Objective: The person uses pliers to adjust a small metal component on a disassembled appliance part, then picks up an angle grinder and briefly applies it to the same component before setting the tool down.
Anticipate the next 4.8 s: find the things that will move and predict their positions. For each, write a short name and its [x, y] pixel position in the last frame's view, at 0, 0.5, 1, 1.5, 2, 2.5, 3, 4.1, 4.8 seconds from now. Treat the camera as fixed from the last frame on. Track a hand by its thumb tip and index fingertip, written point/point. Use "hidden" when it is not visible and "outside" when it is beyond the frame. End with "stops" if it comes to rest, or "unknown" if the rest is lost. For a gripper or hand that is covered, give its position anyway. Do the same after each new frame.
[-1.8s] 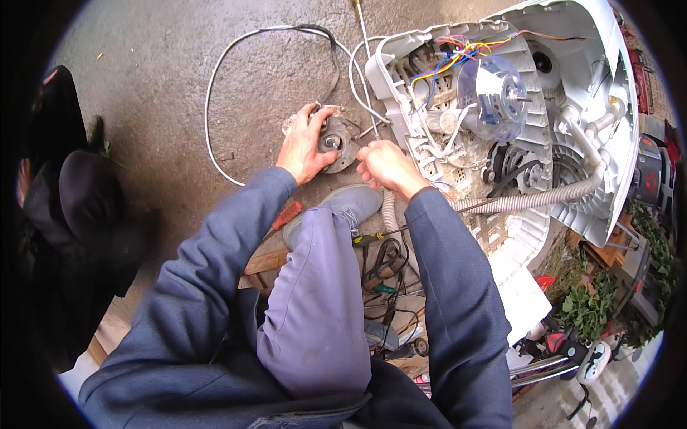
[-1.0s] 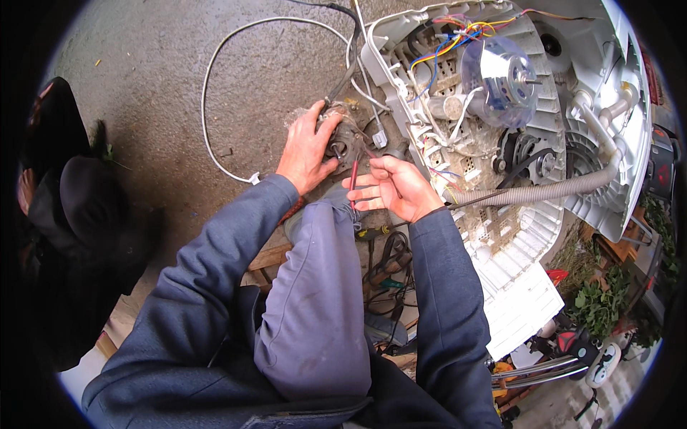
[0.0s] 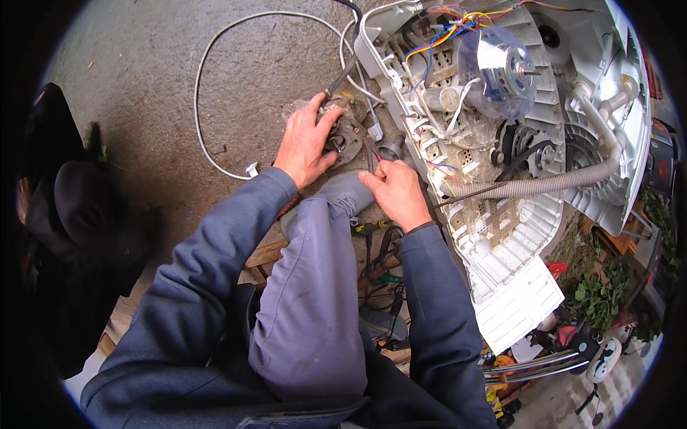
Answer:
red-handled pliers: [370, 153] [362, 161] [356, 160] [354, 160] [358, 162] [363, 165] [359, 163] [367, 157] [360, 157]
left hand: [332, 153]/[340, 108] [331, 153]/[339, 107] [327, 157]/[336, 114] [328, 159]/[340, 116] [328, 160]/[343, 119] [328, 160]/[345, 122] unknown
right hand: [367, 176]/[381, 181] [369, 167]/[377, 181] [372, 168]/[355, 171] [372, 161]/[358, 169] [377, 159]/[386, 178] [379, 159]/[391, 175] [374, 163]/[361, 170] [373, 155]/[364, 164] [374, 154]/[385, 170]

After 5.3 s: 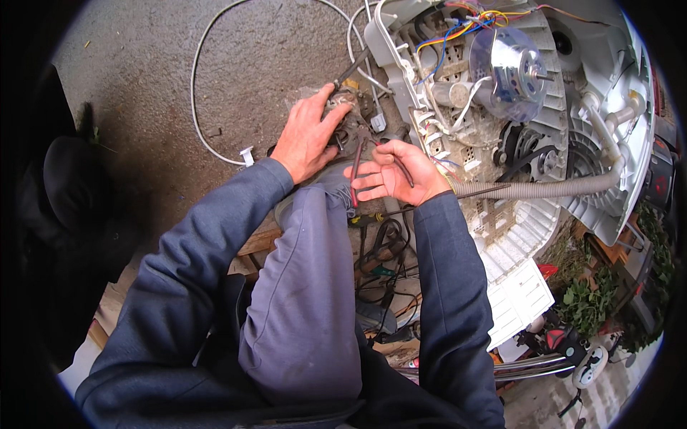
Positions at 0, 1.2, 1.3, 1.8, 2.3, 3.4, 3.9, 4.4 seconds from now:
red-handled pliers: [360, 148] [368, 148] [367, 148] [368, 148] [374, 144] [376, 145] [368, 146] [365, 143]
left hand: [329, 146]/[348, 104] [330, 146]/[353, 104] [330, 145]/[353, 104] [333, 147]/[356, 107] stops
right hand: [381, 144]/[395, 162] [392, 161]/[366, 150] [390, 163]/[363, 154] [387, 164]/[362, 156] [387, 162]/[368, 156] [376, 158]/[372, 154] [375, 183]/[360, 159] [382, 182]/[354, 158]

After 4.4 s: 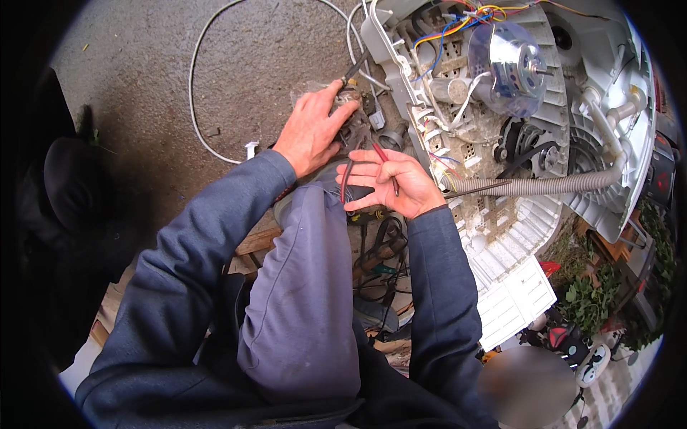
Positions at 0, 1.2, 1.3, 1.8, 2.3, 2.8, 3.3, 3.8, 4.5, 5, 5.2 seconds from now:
red-handled pliers: [363, 140] [361, 146] [361, 147] [361, 148] [366, 154] [371, 153] [366, 148] stops
left hand: [331, 142]/[356, 102] [328, 143]/[355, 105] [329, 143]/[355, 105] [328, 145]/[356, 106] [328, 147]/[358, 113] [329, 135]/[344, 90] stops
right hand: [381, 179]/[352, 156] [384, 161]/[363, 152] [384, 161]/[365, 152] [377, 165]/[359, 153] [362, 161]/[350, 152] [371, 170]/[372, 166] [373, 156]/[366, 165] [378, 155]/[367, 165] [382, 153]/[383, 175] stops

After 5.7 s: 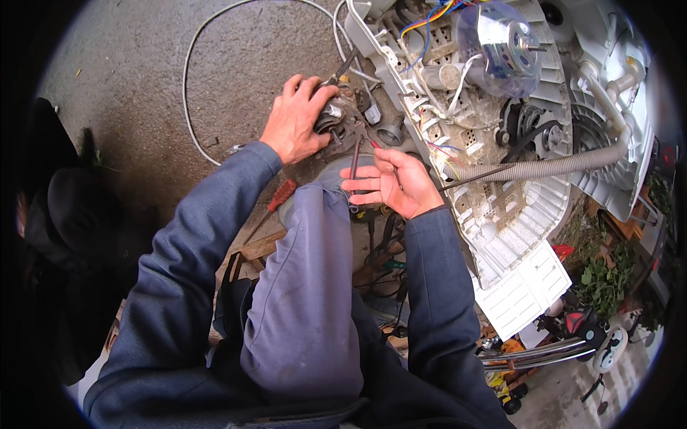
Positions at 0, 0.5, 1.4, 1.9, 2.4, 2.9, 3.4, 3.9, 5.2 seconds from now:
red-handled pliers: [359, 144] [360, 145] [364, 144] [362, 146] [362, 146] [372, 141] [360, 142] [340, 130] [350, 133]
round metal electric motor: [336, 118] [337, 119] [336, 120] [335, 120] [337, 121] [337, 121] [331, 117] [316, 111] [315, 115]
right hand: [379, 146]/[373, 167] [383, 143]/[395, 165] [381, 142]/[374, 153] [383, 141]/[387, 158] [380, 143]/[370, 153] [371, 156]/[374, 154] [373, 140]/[358, 151] [349, 123]/[333, 147] [342, 155]/[357, 141]

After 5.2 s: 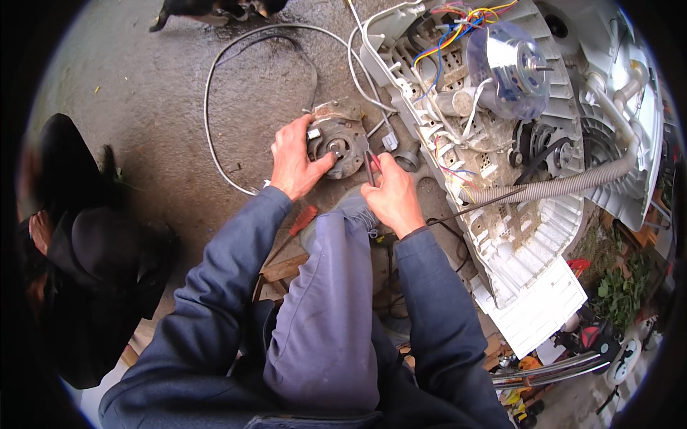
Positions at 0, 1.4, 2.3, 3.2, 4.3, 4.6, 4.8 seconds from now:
red-handled pliers: [369, 161] [352, 153] [348, 148] [348, 147] [351, 145] stops
left hand: [330, 157]/[310, 117] [329, 157]/[308, 119] [334, 153]/[315, 117] [337, 152]/[315, 114] [339, 153]/[323, 114] stops
right hand: [362, 182]/[376, 169] [365, 141]/[356, 156] [360, 133]/[343, 147] [359, 131]/[340, 147] [356, 135]/[343, 145] stops

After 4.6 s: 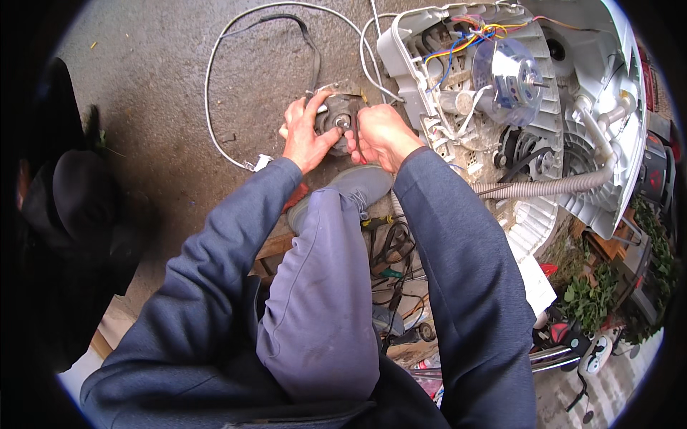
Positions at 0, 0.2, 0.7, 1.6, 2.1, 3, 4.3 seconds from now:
red-handled pliers: [355, 127] [356, 128] [365, 144] [381, 157] [360, 133] [383, 162] [364, 136]
right hand: [358, 116]/[347, 126] [357, 116]/[349, 127] [357, 121]/[354, 133] [364, 113]/[374, 138] [364, 115]/[353, 132] [363, 114]/[374, 137] [368, 143]/[375, 160]

